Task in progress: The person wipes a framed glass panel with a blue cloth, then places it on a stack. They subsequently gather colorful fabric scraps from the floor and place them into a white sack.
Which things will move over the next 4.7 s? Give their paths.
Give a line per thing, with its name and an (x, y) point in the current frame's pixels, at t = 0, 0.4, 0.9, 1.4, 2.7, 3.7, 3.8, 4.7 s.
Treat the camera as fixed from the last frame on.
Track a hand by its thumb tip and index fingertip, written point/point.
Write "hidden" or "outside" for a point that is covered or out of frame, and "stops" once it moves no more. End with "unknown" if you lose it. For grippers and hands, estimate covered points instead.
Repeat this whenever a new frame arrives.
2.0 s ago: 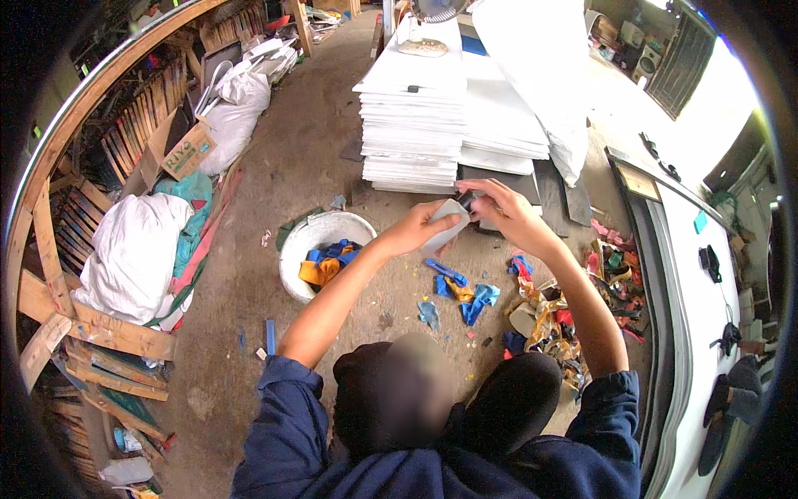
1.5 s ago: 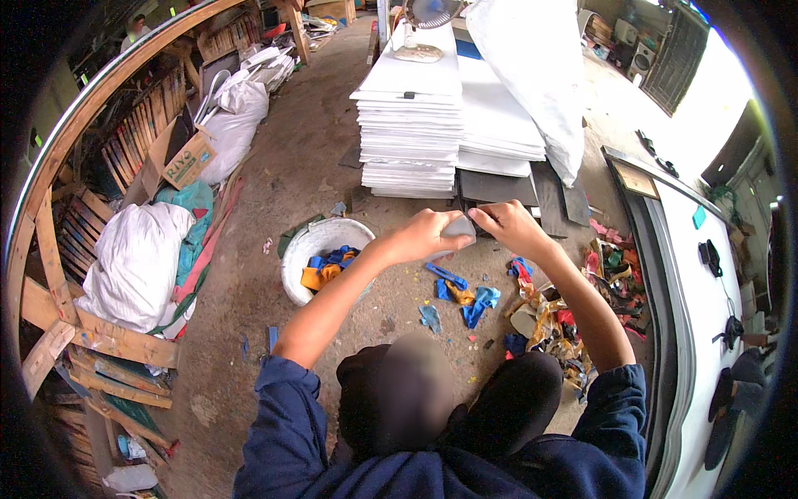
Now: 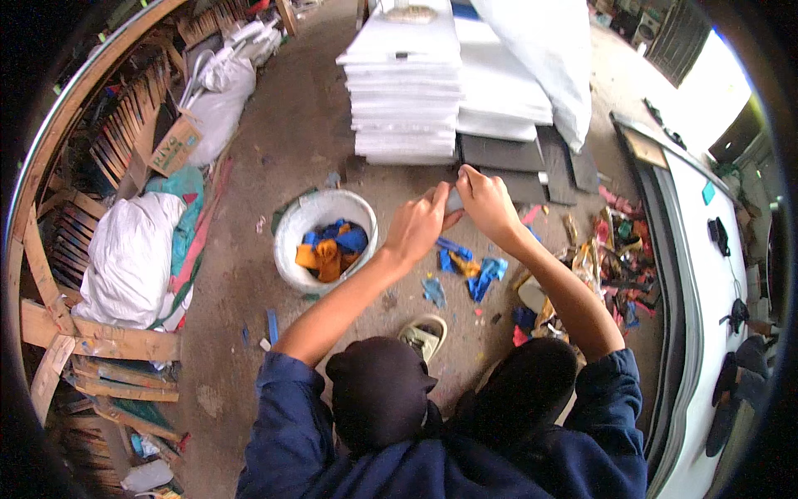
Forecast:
small translucent bottle with black cap: (451, 203) (420, 238) (445, 205) hidden hidden hidden hidden hidden
blue utility knife: (454, 248) (454, 248) (479, 219) hidden hidden hidden hidden hidden
left hand: (458, 215)/(444, 192) (428, 243)/(420, 229) (448, 215)/(443, 200) unknown
right hand: (457, 179)/(460, 180) (464, 244)/(467, 236) (480, 239)/(484, 233) unknown

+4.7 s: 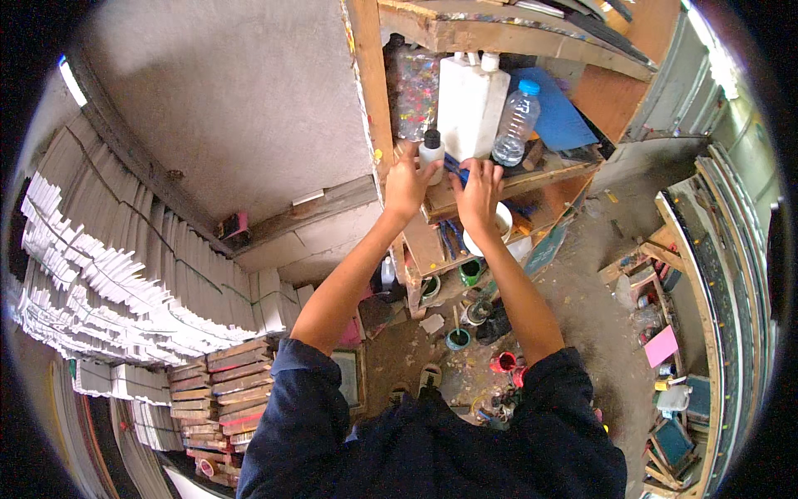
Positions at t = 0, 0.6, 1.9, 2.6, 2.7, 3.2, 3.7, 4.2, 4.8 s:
left hand: (440, 164)/(417, 145) (449, 188)/(418, 159) outside outside outside outside outside outside outside
right hand: (454, 177)/(467, 166) (499, 225)/(509, 213) outside outside outside outside outside outside outside

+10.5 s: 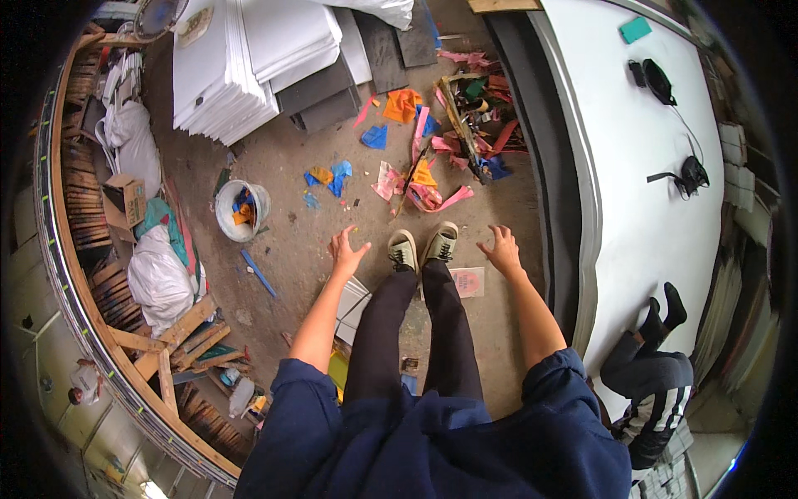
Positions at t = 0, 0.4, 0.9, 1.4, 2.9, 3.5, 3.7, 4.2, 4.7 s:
bundle of red, pink and green scraps: (471, 122) (471, 122) (471, 122) (468, 121) (483, 107) (451, 99) (439, 101) (443, 102) (436, 105)
blue and mustard cloth scraps: (329, 176) (329, 176) (329, 174) (393, 170) (454, 101) (405, 95) (396, 98) (399, 100) (386, 101)
left hand: (370, 247)/(352, 225) (364, 218)/(339, 206) (348, 174)/(328, 166) (395, 173)/(392, 162) (465, 106)/(444, 87) (409, 97)/(397, 95) (411, 98)/(388, 97) (424, 106)/(390, 107) (416, 110)/(383, 109)
right hand: (477, 246)/(492, 225) (417, 214)/(410, 187) (413, 187)/(396, 183) (452, 157)/(443, 145) (494, 139)/(518, 129) (455, 119)/(469, 99) (447, 118)/(465, 99) (473, 93)/(490, 74) (433, 110)/(442, 95)

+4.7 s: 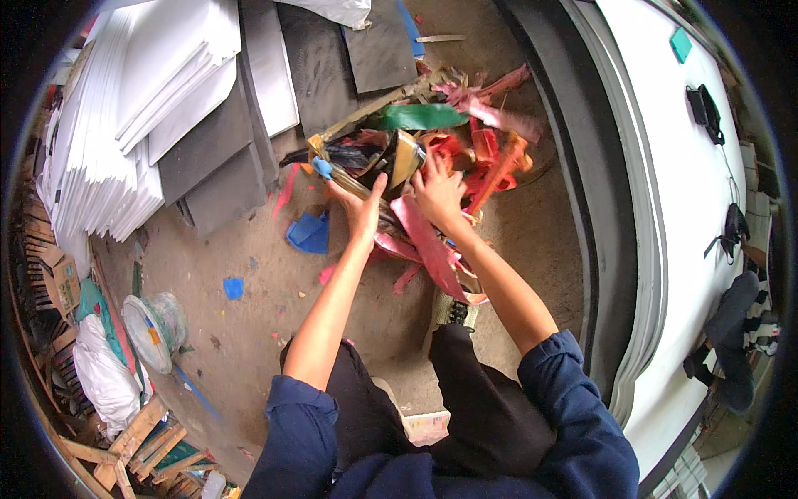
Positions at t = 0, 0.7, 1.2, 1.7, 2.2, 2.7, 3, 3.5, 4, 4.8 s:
bundle of red, pink and green scraps: (418, 162) (414, 166) (414, 174) (411, 202) (407, 198) (397, 201) (377, 176) hidden hidden hidden
blue and mustard cloth scraps: (322, 167) (318, 172) (320, 184) (310, 201) (316, 194) (314, 214) (277, 170) hidden hidden hidden
left hand: (382, 177)/(326, 177) (376, 187)/(322, 178) (383, 211)/(341, 207) (382, 211)/(343, 208) (401, 218)/(360, 215) (383, 212)/(396, 208) (364, 187)/(385, 177) unknown
right hand: (413, 175)/(430, 147) (469, 114)/(482, 84) (472, 118)/(465, 99) (445, 208)/(456, 179) (438, 192)/(463, 150) (424, 255)/(441, 203) (420, 233)/(431, 189) unknown

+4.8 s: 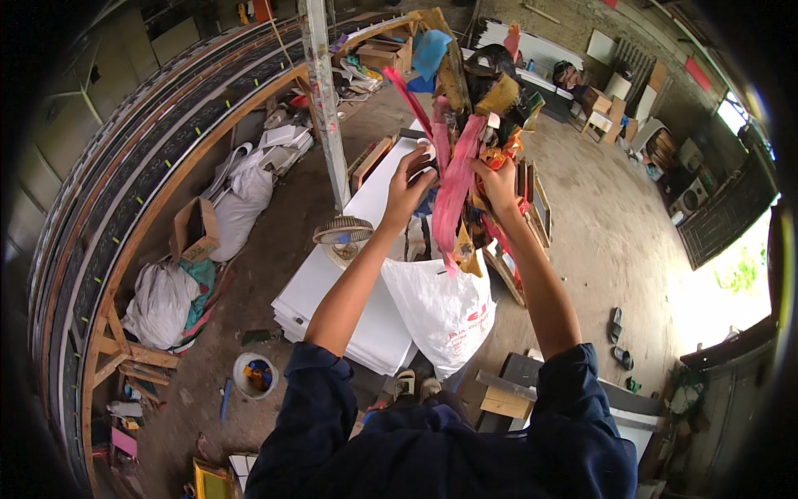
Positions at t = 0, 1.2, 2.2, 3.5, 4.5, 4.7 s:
bundle of red, pink and green scraps: (468, 143) (422, 243) (427, 253) (434, 265) stops
blue and mustard cloth scraps: (430, 52) (379, 228) (398, 233) (456, 279) hidden hidden
large white sack: (443, 306) (443, 306) (443, 306) (452, 300) (453, 293) (444, 296)
left hand: (434, 172)/(423, 148) (420, 253)/(401, 230) (436, 267)/(398, 240) (439, 294)/(444, 282) (446, 254)/(437, 236) (444, 258)/(436, 239)
right hand: (472, 163)/(479, 157) (427, 284)/(434, 261) (437, 292)/(443, 261) (502, 253)/(499, 247) (500, 254)/(501, 250) (477, 259)/(476, 251)

